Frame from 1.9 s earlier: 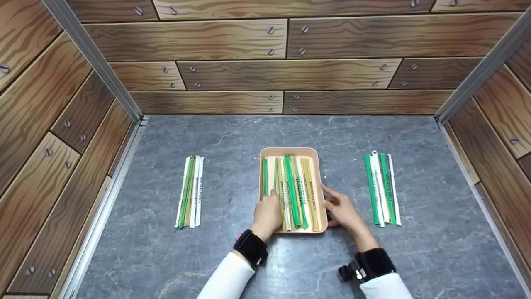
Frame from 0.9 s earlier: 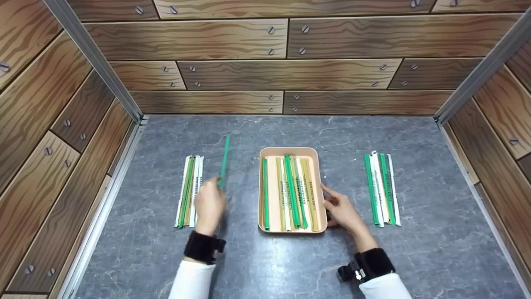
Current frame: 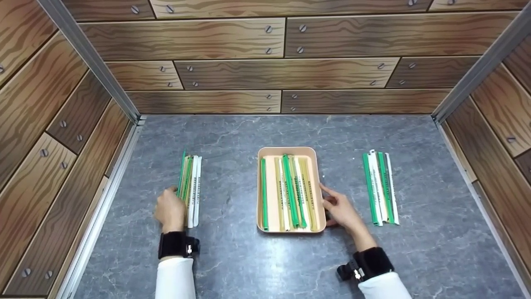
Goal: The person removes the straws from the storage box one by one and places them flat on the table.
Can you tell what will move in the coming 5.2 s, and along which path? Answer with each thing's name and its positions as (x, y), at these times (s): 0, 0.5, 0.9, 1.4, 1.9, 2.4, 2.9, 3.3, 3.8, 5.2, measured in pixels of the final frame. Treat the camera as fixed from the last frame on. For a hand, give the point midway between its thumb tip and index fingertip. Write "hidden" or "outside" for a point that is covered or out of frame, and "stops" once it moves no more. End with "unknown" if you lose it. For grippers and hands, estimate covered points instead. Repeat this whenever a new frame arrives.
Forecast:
green wrapped straw: (290, 190) (290, 190) (290, 190) (290, 190) (290, 190) (290, 190) (290, 190) (290, 190) (292, 189) (374, 182)
left hand: (187, 195) (186, 199) (188, 200) (225, 193) (262, 195) (266, 193) stops
right hand: (326, 194) (326, 194) (326, 195) (326, 194) (327, 194) (326, 195) (326, 196) (303, 203) (302, 207) (384, 197)

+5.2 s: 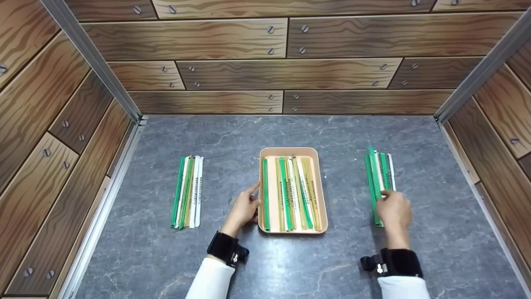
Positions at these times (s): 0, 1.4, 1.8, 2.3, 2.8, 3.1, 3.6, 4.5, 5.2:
gold wrapped straw: (312, 193) (312, 193) (312, 193) (307, 191) (303, 190) (305, 191) (318, 184) (373, 190) (366, 188)
right hand: (386, 198) (312, 201) (307, 206) (312, 208) (312, 207) (316, 201) (330, 196) (383, 198) (361, 193)

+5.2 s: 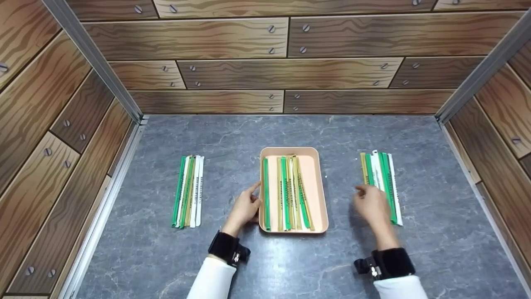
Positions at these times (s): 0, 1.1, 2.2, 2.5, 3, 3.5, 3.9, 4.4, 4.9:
gold wrapped straw: (298, 191) (298, 190) (303, 190) (304, 187) (355, 180) (371, 186) (367, 188) stops
right hand: (362, 193) (302, 206) (310, 202) (317, 200) (363, 195) (380, 198) (375, 195) (329, 197) (312, 206)

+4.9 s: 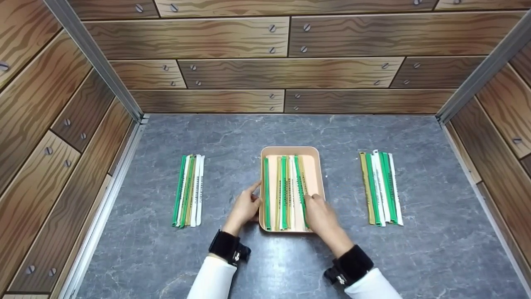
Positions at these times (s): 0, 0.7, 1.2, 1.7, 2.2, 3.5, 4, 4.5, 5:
gold wrapped straw: (306, 191) (306, 190) (312, 184) (346, 185) (374, 183) (372, 187) stops
right hand: (313, 205) (315, 206) (324, 200) (355, 193) (382, 193) (321, 198) (311, 206) stops

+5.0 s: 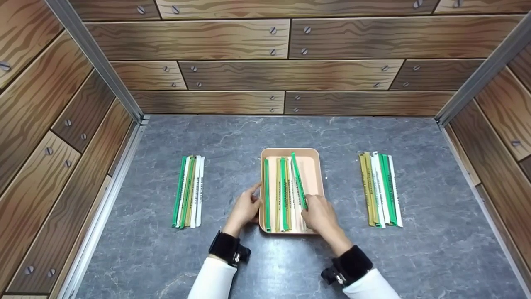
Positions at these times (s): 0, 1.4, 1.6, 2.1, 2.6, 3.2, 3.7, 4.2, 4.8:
green wrapped straw: (301, 189) (383, 188) stops
white wrapped straw: (298, 194) (298, 194) (298, 194) (298, 194) (298, 193) (300, 192) (322, 180) (379, 182) (400, 189)
right hand: (312, 207) (387, 203) (370, 197) (315, 205) (306, 213) (311, 214) (334, 201) (389, 201) (409, 207)

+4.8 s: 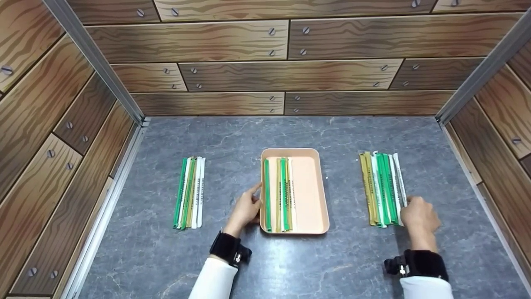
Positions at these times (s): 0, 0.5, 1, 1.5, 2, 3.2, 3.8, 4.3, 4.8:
white wrapped straw: (294, 194) (294, 194) (294, 194) (294, 194) (296, 193) (300, 191) (337, 180) (379, 184) (378, 187)
right hand: (410, 206) (399, 201) (343, 197) (301, 212) (303, 213) (311, 210) (348, 195) (389, 200) (387, 199)

